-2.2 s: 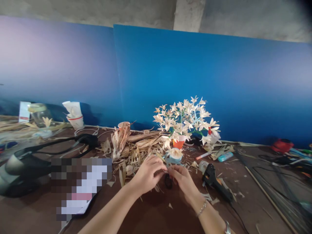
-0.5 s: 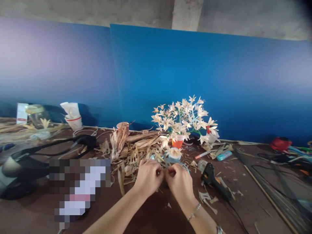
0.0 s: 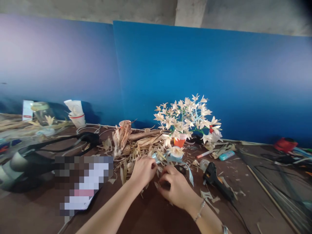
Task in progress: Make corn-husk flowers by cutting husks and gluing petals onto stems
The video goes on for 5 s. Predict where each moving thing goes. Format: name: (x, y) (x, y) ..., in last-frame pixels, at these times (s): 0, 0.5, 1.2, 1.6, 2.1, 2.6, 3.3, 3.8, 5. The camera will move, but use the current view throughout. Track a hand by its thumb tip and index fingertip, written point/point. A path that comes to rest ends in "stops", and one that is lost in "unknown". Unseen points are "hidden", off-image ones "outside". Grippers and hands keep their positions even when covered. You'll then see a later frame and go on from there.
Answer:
thin corn-husk strip: (158, 167) (160, 167) (165, 167) (164, 164) (164, 161) (163, 163) (161, 171) (162, 171) (165, 168)
left hand: (155, 167)/(156, 170) (155, 167)/(159, 168) (163, 168)/(165, 170) (163, 168)/(163, 170) (157, 161)/(156, 165) (156, 164)/(155, 166) (156, 168)/(158, 171) (157, 168)/(159, 172) (163, 168)/(163, 171)
right hand: (160, 186)/(160, 187) (167, 180)/(163, 182) (168, 171)/(166, 169) (169, 169)/(167, 173) (176, 164)/(173, 163) (171, 167)/(169, 170) (170, 174)/(166, 175) (168, 175)/(166, 177) (169, 168)/(168, 172)

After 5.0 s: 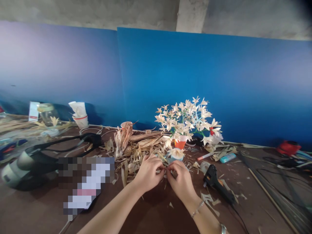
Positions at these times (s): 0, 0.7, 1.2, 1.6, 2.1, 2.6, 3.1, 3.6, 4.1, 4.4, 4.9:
thin corn-husk strip: (165, 169) (161, 170) (158, 168) (156, 164) (158, 164) (164, 169) (165, 170) (166, 169) stops
left hand: (163, 169)/(163, 172) (157, 167)/(157, 170) (151, 166)/(157, 168) (149, 161)/(156, 162) (150, 161)/(158, 163) (159, 169)/(166, 168) (162, 169)/(166, 171) (164, 170)/(167, 170) (164, 170)/(164, 172) stops
right hand: (170, 170)/(169, 174) (169, 175)/(166, 179) (163, 179)/(159, 179) (153, 188)/(154, 189) (158, 189)/(158, 192) (169, 172)/(167, 175) (166, 172)/(166, 177) (167, 169)/(169, 178) (170, 171)/(168, 174) stops

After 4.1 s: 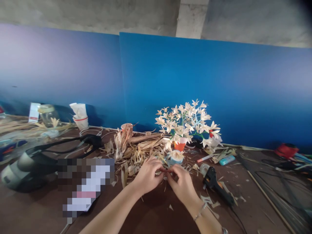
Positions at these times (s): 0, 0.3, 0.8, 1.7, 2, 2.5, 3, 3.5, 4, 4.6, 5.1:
thin corn-husk strip: (165, 170) (166, 169) (167, 169) (166, 158) (160, 159) (158, 155) (154, 154) (153, 152) (152, 150) (153, 148) (158, 159)
left hand: (163, 172)/(164, 174) (164, 171)/(163, 176) (164, 172)/(164, 175) (150, 158)/(155, 156) (151, 159)/(157, 158) (152, 157)/(154, 156) (151, 153)/(153, 153) (153, 156)/(154, 155) (154, 156)/(155, 158) (154, 158)/(157, 160) (152, 157)/(153, 160)
right hand: (170, 173)/(168, 176) (170, 172)/(171, 177) (170, 172)/(169, 176) (181, 164)/(176, 162) (165, 160)/(165, 162) (162, 157)/(162, 158) (160, 162)/(159, 165) (158, 157)/(157, 161) (158, 158)/(156, 161) (160, 159)/(158, 164) (163, 158)/(163, 162)

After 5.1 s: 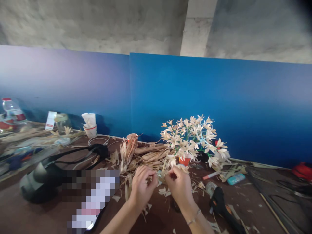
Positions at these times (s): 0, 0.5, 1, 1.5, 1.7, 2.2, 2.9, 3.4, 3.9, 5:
thin corn-husk strip: (162, 176) (182, 176) (163, 177) (168, 185) (169, 187) (168, 183) (169, 187) (165, 178) (167, 179) (169, 180)
left hand: (156, 174)/(157, 177) (137, 161)/(132, 154) (164, 176)/(165, 181) (162, 194)/(166, 197) (164, 187)/(169, 189) (166, 184)/(168, 187) (169, 186)/(170, 187) (160, 174)/(159, 177) (158, 176)/(158, 168) (164, 182)/(165, 183)
right hand: (167, 175)/(167, 180) (186, 166)/(185, 176) (168, 189)/(168, 192) (173, 186)/(171, 188) (171, 187)/(172, 192) (168, 185)/(169, 192) (169, 186)/(172, 191) (170, 184)/(171, 189) (171, 183)/(172, 188) (173, 181)/(174, 187)

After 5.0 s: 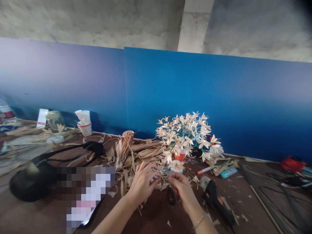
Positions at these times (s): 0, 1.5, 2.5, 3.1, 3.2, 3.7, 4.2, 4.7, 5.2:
left hand: (159, 178)/(161, 178) (165, 178)/(163, 188) (166, 182)/(165, 187) (168, 186)/(166, 188) (168, 186)/(166, 188) (169, 187)/(167, 190) (168, 185)/(167, 187) (169, 185)/(167, 188) (166, 183)/(164, 187)
right hand: (167, 176)/(168, 181) (170, 179)/(166, 181) (166, 179)/(166, 184) (165, 180)/(169, 188) (165, 180)/(169, 187) (164, 179)/(169, 188) (165, 179)/(169, 188) (166, 177)/(170, 186) (173, 173)/(175, 180)

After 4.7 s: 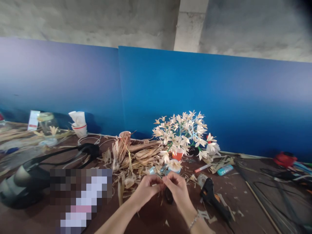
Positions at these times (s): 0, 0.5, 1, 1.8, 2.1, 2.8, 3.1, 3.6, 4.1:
black hot glue gun: (213, 198) (213, 198) (210, 195) (208, 188) (195, 186) (201, 191) (230, 190) (220, 194) hidden
thin corn-husk strip: (161, 178) (166, 178) (163, 174) (165, 177) (178, 183) (176, 181) (179, 174) (177, 170) (166, 176)
left hand: (167, 185)/(165, 188) (164, 183)/(162, 186) (163, 179)/(161, 184) (166, 182)/(164, 187) (179, 193)/(176, 195) (177, 188)/(174, 190) (181, 181)/(178, 183) (182, 178)/(181, 179) (169, 181)/(165, 185)
right hand: (164, 176)/(168, 186) (171, 173)/(173, 179) (216, 206)/(215, 196) (200, 185)/(201, 186) (187, 196)/(186, 193) (193, 198)/(190, 196) (218, 195)/(216, 189) (212, 201)/(209, 195) unknown

